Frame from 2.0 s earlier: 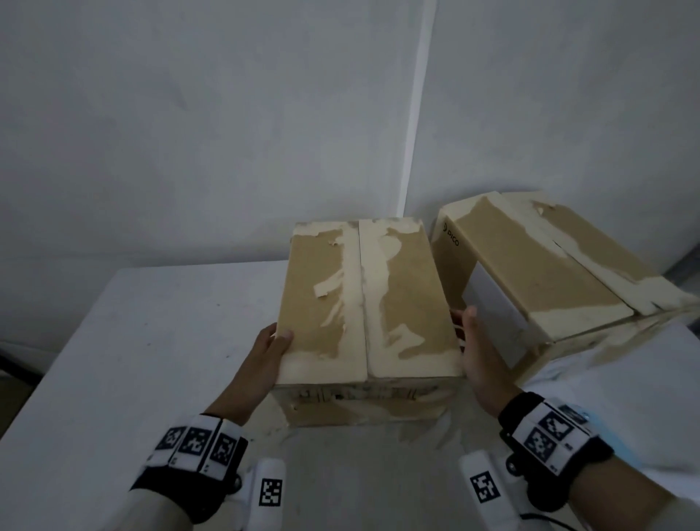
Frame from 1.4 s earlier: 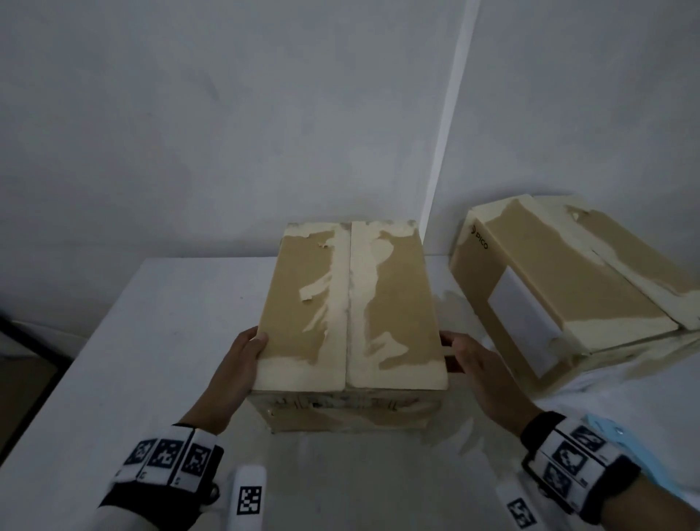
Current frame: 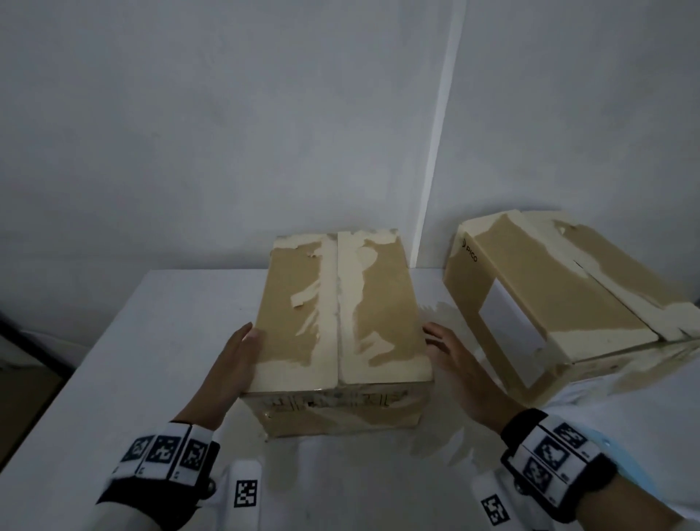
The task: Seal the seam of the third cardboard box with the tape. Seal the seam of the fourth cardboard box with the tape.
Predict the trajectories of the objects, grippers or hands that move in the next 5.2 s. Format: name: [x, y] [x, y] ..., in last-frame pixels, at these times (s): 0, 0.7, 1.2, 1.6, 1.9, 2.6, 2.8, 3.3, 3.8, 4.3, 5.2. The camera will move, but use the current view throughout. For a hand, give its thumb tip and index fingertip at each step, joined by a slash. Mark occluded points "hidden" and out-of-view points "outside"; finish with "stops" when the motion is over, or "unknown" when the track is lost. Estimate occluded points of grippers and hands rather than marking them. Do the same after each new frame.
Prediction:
cardboard box with taped seam: [339, 331] [239, 322] [167, 310] [142, 311] [138, 312] [235, 307] stops
cardboard box with dark seam and white labels: [567, 309] [567, 309] [567, 309] [567, 309] [567, 309] [567, 309] [567, 309] [567, 309] [608, 309] [569, 307] [539, 338]
blue tape dispenser with tape roll: [623, 462] [623, 462] [623, 462] [623, 462] [623, 462] [623, 462] [623, 462] [605, 503] outside outside outside
left hand: [260, 319]/[266, 319] [174, 324]/[166, 324] [155, 328]/[131, 321] [117, 330]/[112, 330] [199, 313]/[182, 297] [537, 336]/[513, 303] [597, 343]/[559, 304] [590, 332]/[551, 308] [597, 335]/[556, 309] [522, 246]/[496, 226] [471, 286]/[415, 268]
right hand: [419, 344]/[417, 321] [292, 319]/[325, 301] [211, 305]/[250, 287] [203, 318]/[223, 292] [263, 319]/[281, 298] [611, 373]/[607, 358] [680, 467]/[648, 430] [669, 528]/[641, 490] outside outside [669, 317]/[689, 320]

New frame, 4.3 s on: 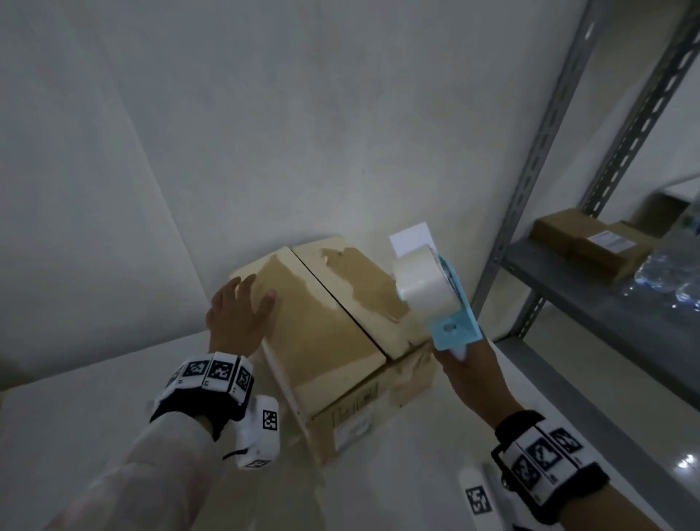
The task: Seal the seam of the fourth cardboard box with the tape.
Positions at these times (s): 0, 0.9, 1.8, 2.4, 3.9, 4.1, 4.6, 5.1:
cardboard box with dark seam and white labels: [334, 339] [311, 386] [297, 454] [295, 466] stops
blue tape dispenser with tape roll: [437, 293] [389, 288] [354, 325] [334, 272] [206, 319] [190, 319] [177, 327] [233, 323]
left hand: [272, 291]/[250, 274] [222, 352]/[165, 347] [170, 408]/[141, 382] [203, 325]/[236, 351] [159, 357]/[165, 355] [152, 360]/[161, 361] [129, 380]/[129, 380] [99, 380]/[94, 382]
right hand: [435, 341]/[444, 354] [391, 333]/[404, 332] [362, 365]/[375, 352] [343, 365]/[337, 337] [230, 378]/[241, 378] [215, 377]/[221, 375] [209, 384]/[203, 389] [253, 382]/[276, 379]

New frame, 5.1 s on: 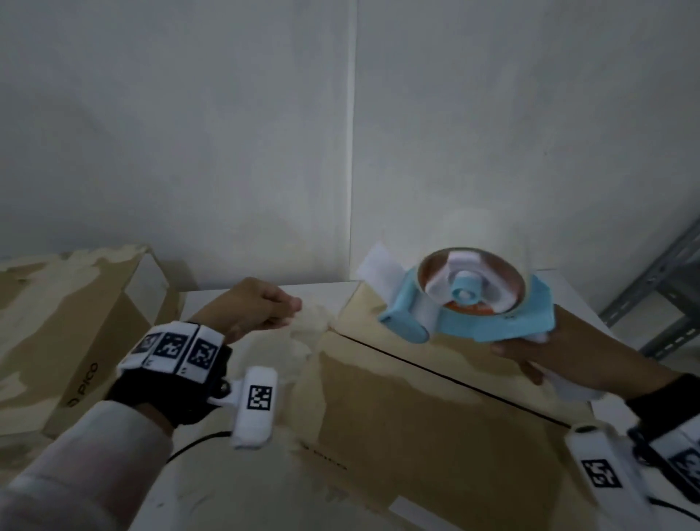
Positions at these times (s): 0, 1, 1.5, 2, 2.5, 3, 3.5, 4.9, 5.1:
blue tape dispenser with tape roll: [470, 287] [461, 323] [448, 328] [442, 333] [439, 334] [431, 329] [434, 329] [507, 361] [558, 382]
left hand: [299, 306]/[301, 307] [312, 307]/[309, 318] [310, 316]/[306, 326] [309, 320]/[311, 326] [322, 353]/[329, 353] [324, 374]/[329, 366] [341, 347]/[351, 344] [369, 375]/[365, 323] [371, 376]/[365, 323]
right hand: [478, 347]/[493, 350] [484, 381]/[489, 384] [471, 385]/[478, 392] [468, 389]/[478, 397] [459, 385]/[466, 389] [448, 379]/[462, 387] [456, 382]/[463, 387] [544, 422]/[571, 434] [607, 447]/[636, 454]

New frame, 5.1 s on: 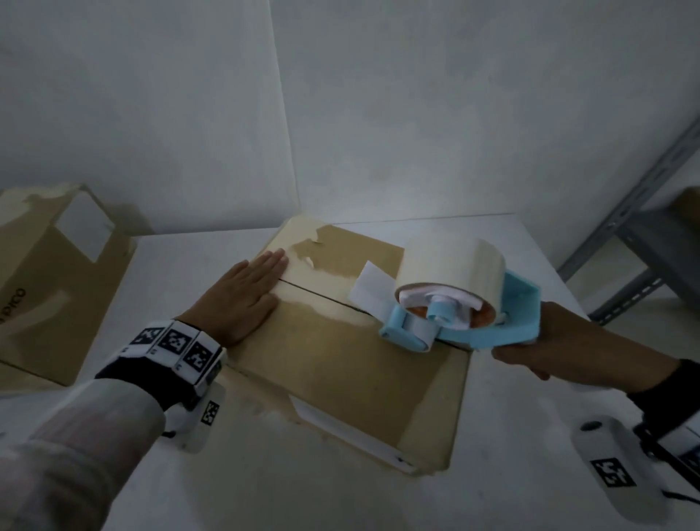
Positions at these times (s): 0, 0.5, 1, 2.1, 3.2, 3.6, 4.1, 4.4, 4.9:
cardboard box with dark seam and white labels: [348, 343] [348, 343] [348, 343] [348, 343] [348, 343] [348, 343] [348, 343] [348, 343] [277, 295]
blue tape dispenser with tape roll: [454, 298] [560, 334] [566, 358] [439, 306] [492, 330] [460, 344] [484, 346] [479, 347] [462, 342]
left hand: [274, 294]/[287, 252] [276, 295]/[286, 254] [278, 293]/[284, 255] [357, 365]/[358, 280] [359, 362]/[367, 282] [382, 286]/[359, 270] [377, 306]/[357, 281] [355, 323]/[356, 291] [261, 266]/[229, 244]
right hand: [486, 352]/[513, 358] [599, 389]/[606, 397] [592, 435]/[620, 451] [450, 364]/[477, 380] [510, 381]/[527, 371] [485, 394]/[502, 386] [501, 396]/[521, 392] [495, 397]/[518, 390] [474, 397]/[492, 377]

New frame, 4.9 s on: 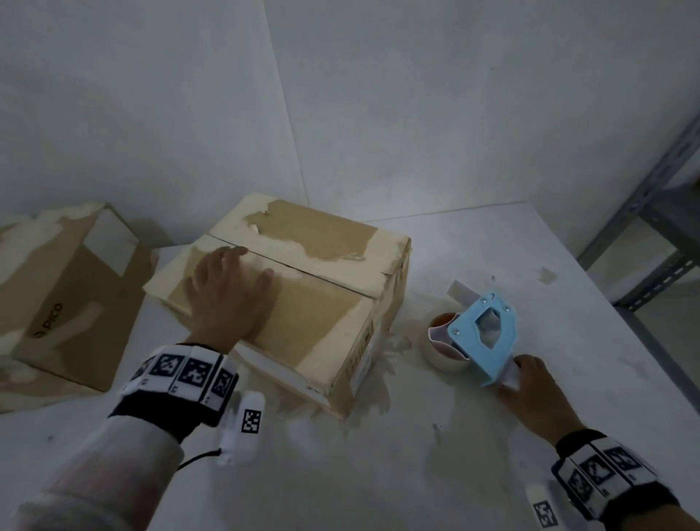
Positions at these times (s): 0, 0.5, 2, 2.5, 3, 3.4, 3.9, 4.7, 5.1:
cardboard box with dark seam and white labels: [290, 298] [277, 293] [287, 304] [289, 307] [303, 296] [308, 302] stops
blue tape dispenser with tape roll: [476, 335] [459, 326] [459, 326] [459, 326] [459, 326] [459, 326] [474, 335] [459, 193] [342, 232]
left hand: [273, 270]/[241, 251] [246, 277]/[217, 263] [241, 244]/[214, 223] [249, 271]/[215, 249] [279, 320]/[247, 277] [283, 315]/[248, 274] [287, 317]/[251, 275] [273, 275]/[275, 263] [282, 263]/[309, 296]
right hand: [491, 390]/[510, 369] [351, 260]/[370, 229] [294, 349]/[314, 326] [317, 359]/[319, 331] [316, 376]/[322, 339] [460, 368]/[486, 323] [488, 375]/[511, 346] [476, 274]/[481, 267] [410, 299]/[387, 299]

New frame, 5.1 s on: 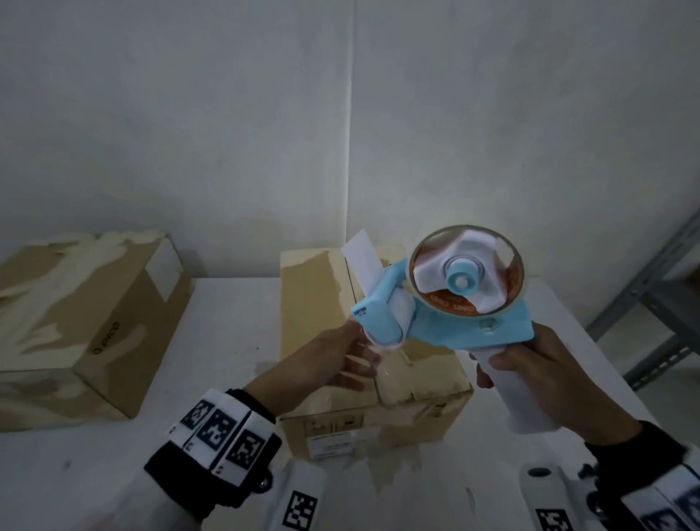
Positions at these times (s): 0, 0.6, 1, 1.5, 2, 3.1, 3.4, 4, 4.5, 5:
blue tape dispenser with tape roll: [459, 296] [431, 299] [411, 323] [390, 329] [460, 333] [471, 351] [468, 354] [471, 358] [465, 353] [485, 350]
left hand: [361, 311]/[381, 344] [343, 351]/[347, 355] [330, 383]/[336, 388] [313, 382]/[316, 389] [286, 395]/[288, 403] [263, 397]/[260, 419] [268, 398]/[265, 420] [280, 430]/[281, 443] [339, 392]/[320, 355] [328, 395]/[312, 354]
right hand: [491, 357]/[474, 355] [462, 359]/[453, 359] [433, 387]/[411, 339] [410, 396]/[401, 352] [480, 397]/[477, 353] [523, 405]/[485, 359] [522, 405]/[486, 360] [516, 410]/[482, 366] [500, 415]/[476, 365] [523, 407]/[498, 369]

